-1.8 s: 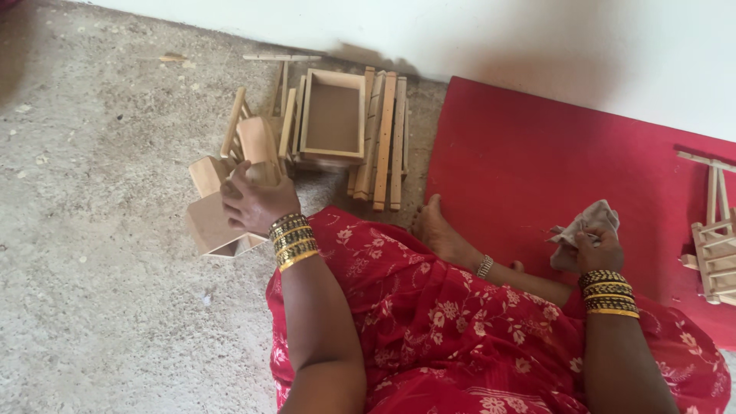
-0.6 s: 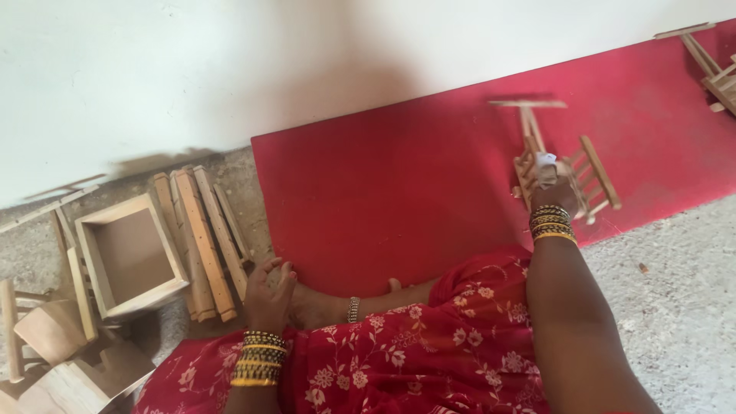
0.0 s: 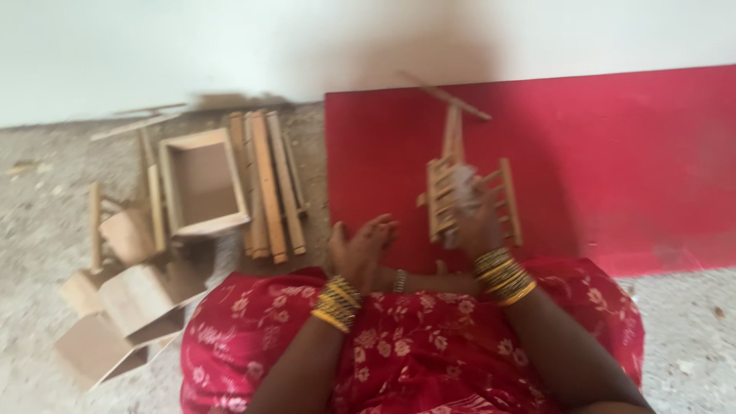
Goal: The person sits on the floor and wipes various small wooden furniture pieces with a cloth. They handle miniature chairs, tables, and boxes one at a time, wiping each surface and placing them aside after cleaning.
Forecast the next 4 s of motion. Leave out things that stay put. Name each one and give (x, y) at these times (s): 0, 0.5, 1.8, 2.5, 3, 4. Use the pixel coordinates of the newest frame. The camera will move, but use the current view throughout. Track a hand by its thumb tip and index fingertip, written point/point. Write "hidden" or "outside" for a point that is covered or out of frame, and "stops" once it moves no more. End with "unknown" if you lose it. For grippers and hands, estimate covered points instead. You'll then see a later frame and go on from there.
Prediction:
grey-white wiping cloth: (463, 193) (405, 236) (427, 177) (432, 239) (412, 202) (525, 180)
miniature wooden cart with rails and T-shaped yoke: (467, 195) (420, 209) (416, 218) (419, 213) (418, 211) (413, 217)
left hand: (378, 230)/(358, 216) (350, 227)/(353, 227) (405, 239)/(381, 210) (398, 233)/(381, 214) (397, 231)/(380, 212) (392, 218)/(387, 214)
right hand: (457, 206)/(474, 187) (398, 253)/(399, 236) (435, 185)/(431, 161) (433, 266)/(427, 247) (405, 219)/(409, 196) (536, 187)/(532, 180)

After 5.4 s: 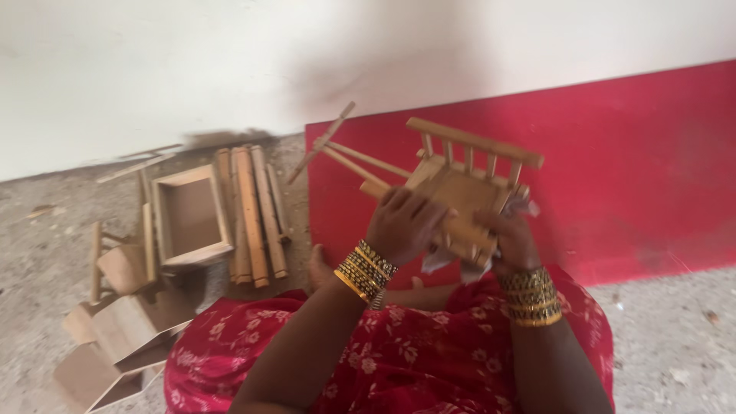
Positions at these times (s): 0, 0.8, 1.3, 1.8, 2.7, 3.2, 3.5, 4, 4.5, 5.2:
grey-white wiping cloth: (497, 236) (591, 225) (587, 223) (553, 199) (532, 210) (536, 205) (541, 203) (476, 209) (417, 191) (420, 189)
miniature wooden cart with rails and T-shaped yoke: (460, 195) (580, 180) (551, 184) (526, 196) stops
wooden toy vehicle with roof and hood: (130, 307) (130, 307) (130, 307) (130, 307) (129, 302) (90, 294) (267, 232) (393, 233) (386, 234) (386, 234)
left hand: (448, 222)/(448, 202) (280, 255)/(269, 241) (270, 250)/(245, 255) (285, 257)/(252, 254) (161, 301)/(87, 307) (142, 311)/(70, 331) (275, 252)/(230, 243) (386, 267)/(377, 234) (386, 270)/(373, 235) (386, 268)/(371, 233)
right hand: (482, 213)/(473, 205) (587, 160)/(583, 158) (616, 189)/(615, 192) (576, 178)/(581, 174) (555, 182)/(550, 186) (554, 180)/(558, 179) (547, 179)/(553, 185) (484, 187)/(479, 199) (408, 209)/(410, 191) (397, 225)/(406, 206)

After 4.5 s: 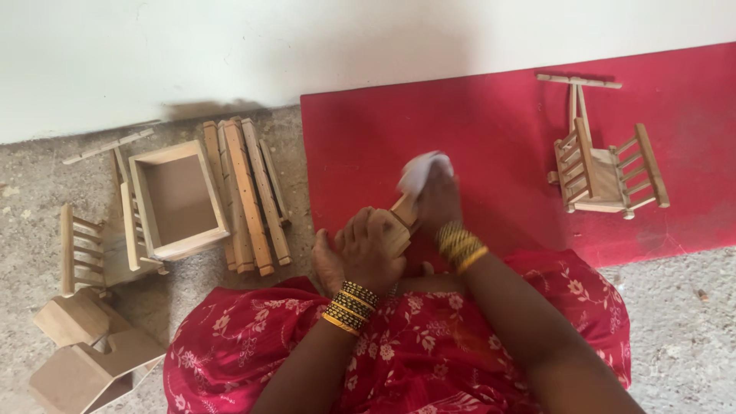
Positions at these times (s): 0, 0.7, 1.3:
grey-white wiping cloth: (423, 171) (427, 169) (440, 188)
right hand: (414, 189)/(415, 171) (402, 207)/(411, 187) (438, 169)/(445, 172)

